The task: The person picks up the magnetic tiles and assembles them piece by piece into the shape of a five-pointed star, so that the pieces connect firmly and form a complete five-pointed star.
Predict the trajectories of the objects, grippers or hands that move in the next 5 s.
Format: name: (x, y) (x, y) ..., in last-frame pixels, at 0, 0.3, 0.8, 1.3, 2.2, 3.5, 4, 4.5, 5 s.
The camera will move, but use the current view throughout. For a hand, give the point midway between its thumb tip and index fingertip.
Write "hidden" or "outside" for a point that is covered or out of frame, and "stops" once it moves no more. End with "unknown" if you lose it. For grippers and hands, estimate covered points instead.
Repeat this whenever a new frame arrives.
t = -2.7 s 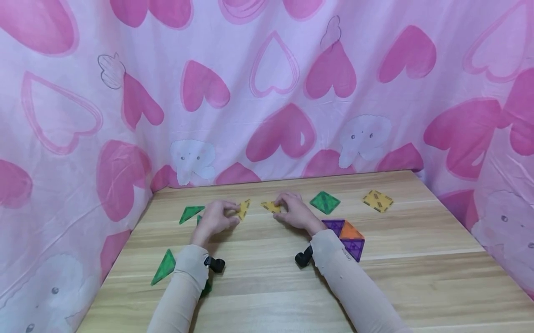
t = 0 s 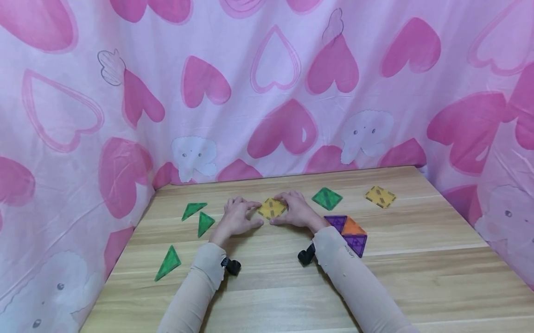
green triangular magnetic tile: (193, 209) (193, 209) (193, 209) (193, 209) (197, 209) (198, 212) (203, 218) (209, 220) (212, 221)
green triangular magnetic tile: (204, 223) (204, 223) (204, 223) (204, 223) (204, 223) (218, 227) (230, 220) (230, 219) (226, 222)
left hand: (262, 214) (259, 209) (227, 189) (184, 205) (200, 217) (201, 220) (202, 226) (211, 225) (214, 225)
right hand: (272, 211) (272, 210) (275, 206) (275, 202) (228, 222) (225, 239) (225, 229) (226, 224) (226, 224)

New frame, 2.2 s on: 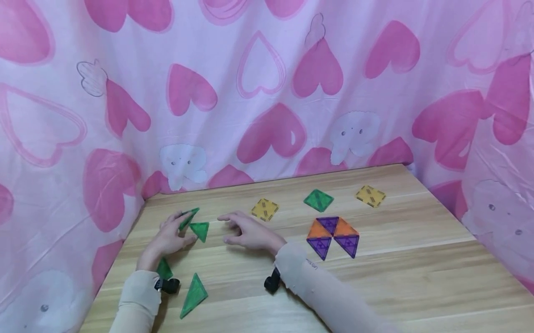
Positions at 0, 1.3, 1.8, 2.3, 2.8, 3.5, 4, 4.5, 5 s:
green triangular magnetic tile: (188, 218) (188, 221) (194, 227) (200, 229) (203, 229) (205, 231) (204, 231) stops
green triangular magnetic tile: (200, 230) (209, 235) (222, 228) (222, 227) (218, 230) (216, 230) (215, 231) (214, 225) (214, 226)
left hand: (192, 226) (193, 229) (193, 235) (203, 234) (206, 233) (207, 233) (208, 234) (205, 229) (195, 229)
right hand: (220, 230) (217, 247) (217, 237) (218, 232) (218, 232) (218, 231) (218, 231) (221, 226) (213, 229)

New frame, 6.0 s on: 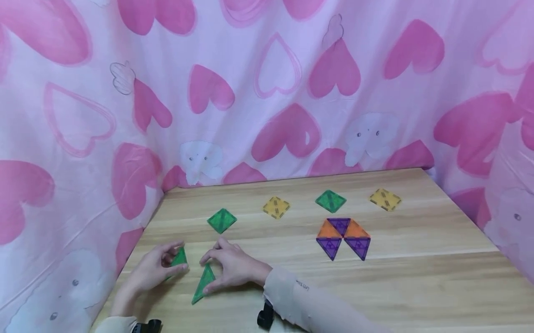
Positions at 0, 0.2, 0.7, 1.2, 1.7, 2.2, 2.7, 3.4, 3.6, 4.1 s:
green triangular magnetic tile: (179, 258) (182, 256) (179, 265) (180, 267) (181, 271) (182, 272) (186, 271) stops
green triangular magnetic tile: (204, 282) (205, 278) (208, 272) (207, 270) (207, 270) (206, 269) (204, 269) (199, 270) stops
left hand: (184, 256) (188, 255) (190, 264) (171, 266) (180, 270) (189, 276) stops
right hand: (199, 280) (201, 277) (204, 271) (207, 268) (206, 268) (205, 268) (204, 268) (209, 254) (235, 226) (319, 213)

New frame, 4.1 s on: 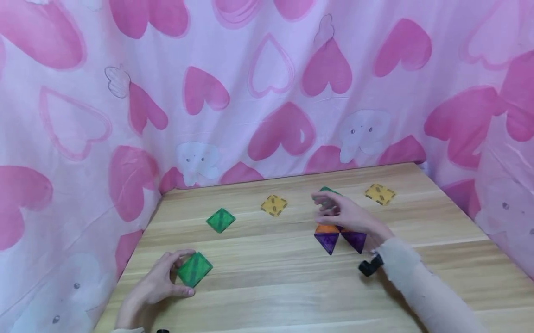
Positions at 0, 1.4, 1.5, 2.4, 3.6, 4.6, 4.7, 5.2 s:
purple and orange magnetic tile assembly: (340, 234) (310, 234) (310, 234) (306, 236) (306, 225) (305, 230) stops
left hand: (193, 275) (294, 236) (294, 238) (296, 243) (304, 224) (297, 222) (298, 223) (301, 227)
right hand: (316, 209) (318, 229) (321, 230) (320, 231) (318, 219) (314, 228) stops

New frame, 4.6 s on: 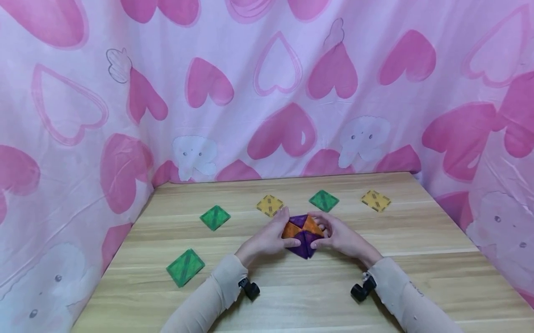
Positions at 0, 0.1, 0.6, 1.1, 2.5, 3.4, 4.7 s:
purple and orange magnetic tile assembly: (302, 232) (302, 232) (301, 235) (301, 237) (301, 239) (300, 239) (303, 250)
yellow diamond of two joined magnetic tiles: (376, 200) (376, 200) (376, 200) (376, 200) (376, 200) (369, 216) (338, 234)
left hand: (294, 224) (295, 225) (298, 229) (298, 238) (296, 239) (295, 239) (324, 230)
right hand: (310, 230) (311, 230) (310, 232) (308, 233) (383, 203) (384, 213) (353, 230)

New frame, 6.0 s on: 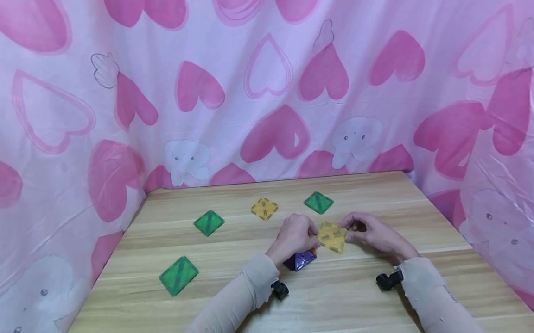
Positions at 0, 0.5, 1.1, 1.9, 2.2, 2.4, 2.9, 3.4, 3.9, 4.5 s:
purple and orange magnetic tile assembly: (299, 257) (299, 257) (299, 257) (299, 257) (299, 257) (299, 257) (293, 248) stops
yellow diamond of two joined magnetic tiles: (332, 236) (329, 235) (329, 230) (326, 231) (326, 231) (324, 232) (317, 239) (317, 242) (318, 242) (317, 248)
left hand: (322, 242) (319, 236) (319, 226) (319, 223) (318, 223) (314, 220) (298, 245) (300, 245) (304, 246) (298, 245)
right hand: (345, 234) (344, 230) (343, 224) (340, 228) (340, 230) (339, 231) (334, 237) (333, 239) (333, 229) (334, 211)

